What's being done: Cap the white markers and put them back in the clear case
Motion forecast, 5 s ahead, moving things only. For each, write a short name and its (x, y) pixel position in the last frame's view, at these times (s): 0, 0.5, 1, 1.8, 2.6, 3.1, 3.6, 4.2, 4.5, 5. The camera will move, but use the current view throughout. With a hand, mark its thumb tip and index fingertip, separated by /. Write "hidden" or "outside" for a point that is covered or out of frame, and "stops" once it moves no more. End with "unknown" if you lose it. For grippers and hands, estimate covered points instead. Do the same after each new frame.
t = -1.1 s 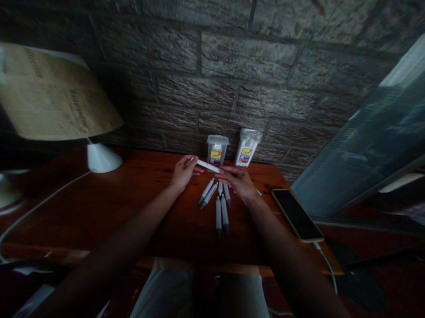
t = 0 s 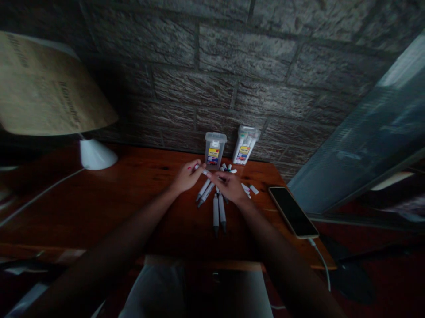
left hand: (205, 165)/(198, 173) (205, 162)/(197, 171) (206, 162)/(202, 169) (208, 171)/(208, 171) (212, 175)/(208, 174) (214, 179)/(212, 175) (203, 161)/(200, 170) (208, 165)/(200, 172) stops
right hand: (207, 174)/(210, 184) (207, 172)/(215, 185) (216, 167)/(218, 169) (218, 162)/(223, 165) (219, 165)/(221, 179) (212, 174)/(212, 180) (212, 175)/(209, 177) (207, 174)/(215, 184) stops

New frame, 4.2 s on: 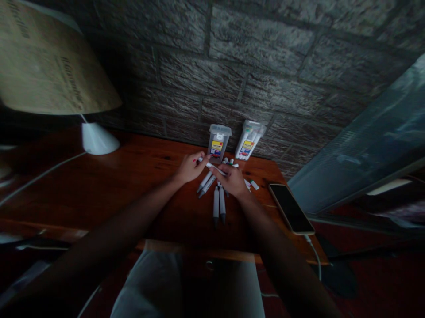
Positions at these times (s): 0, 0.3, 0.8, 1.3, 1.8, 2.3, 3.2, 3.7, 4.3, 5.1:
left hand: (211, 157)/(202, 164) (212, 157)/(203, 165) (210, 155)/(202, 163) (211, 163)/(210, 168) (216, 168)/(211, 173) (215, 168)/(211, 168) (212, 173)/(211, 172) (213, 160)/(213, 159) (214, 155)/(206, 165) (209, 154)/(207, 161)
right hand: (210, 166)/(216, 177) (210, 165)/(222, 180) (210, 165)/(218, 179) (224, 156)/(224, 169) (219, 159)/(222, 164) (225, 154)/(229, 160) (213, 171)/(212, 176) (213, 164)/(217, 176) stops

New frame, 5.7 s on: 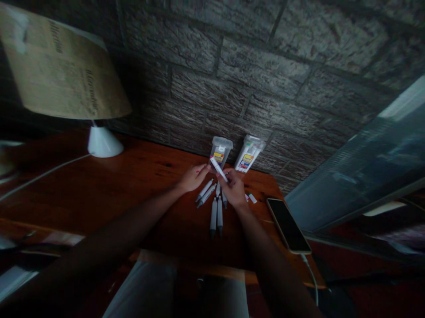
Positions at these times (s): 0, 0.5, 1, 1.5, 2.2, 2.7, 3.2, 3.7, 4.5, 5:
white marker with pink ends: (220, 170) (218, 172) (228, 171) (227, 174) (226, 171) (227, 173) (228, 172) (241, 169) (272, 146) (255, 129)
left hand: (210, 167)/(212, 175) (214, 172)/(214, 175) (212, 169)/(213, 175) (214, 171)/(214, 179) (215, 177)/(214, 178) (216, 179)/(215, 178) (216, 177)/(214, 179) (206, 173)/(204, 175) (206, 177)/(206, 173) (208, 177)/(207, 174)
right hand: (218, 174)/(221, 175) (215, 176)/(214, 178) (226, 166)/(224, 172) (225, 165)/(228, 173) (227, 170)/(228, 169) (225, 169)/(227, 170) (222, 171)/(225, 169) (239, 161)/(239, 173) (268, 139)/(270, 150) (254, 119)/(255, 132)

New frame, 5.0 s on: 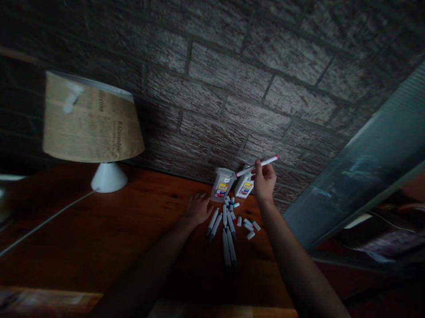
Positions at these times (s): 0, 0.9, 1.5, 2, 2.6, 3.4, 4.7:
white marker with pink ends: (258, 165) (220, 178) stops
right hand: (256, 157)/(255, 165) (220, 172)/(219, 177) (246, 197)/(246, 211) (221, 208)/(226, 218) (219, 212)/(219, 214) stops

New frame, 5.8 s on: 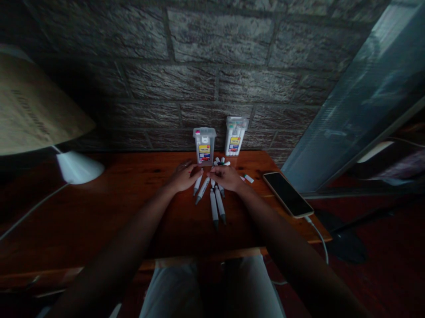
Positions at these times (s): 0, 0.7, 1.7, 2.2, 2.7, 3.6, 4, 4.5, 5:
left hand: (201, 171)/(198, 167) (201, 171)/(198, 167) (201, 175)/(194, 180) stops

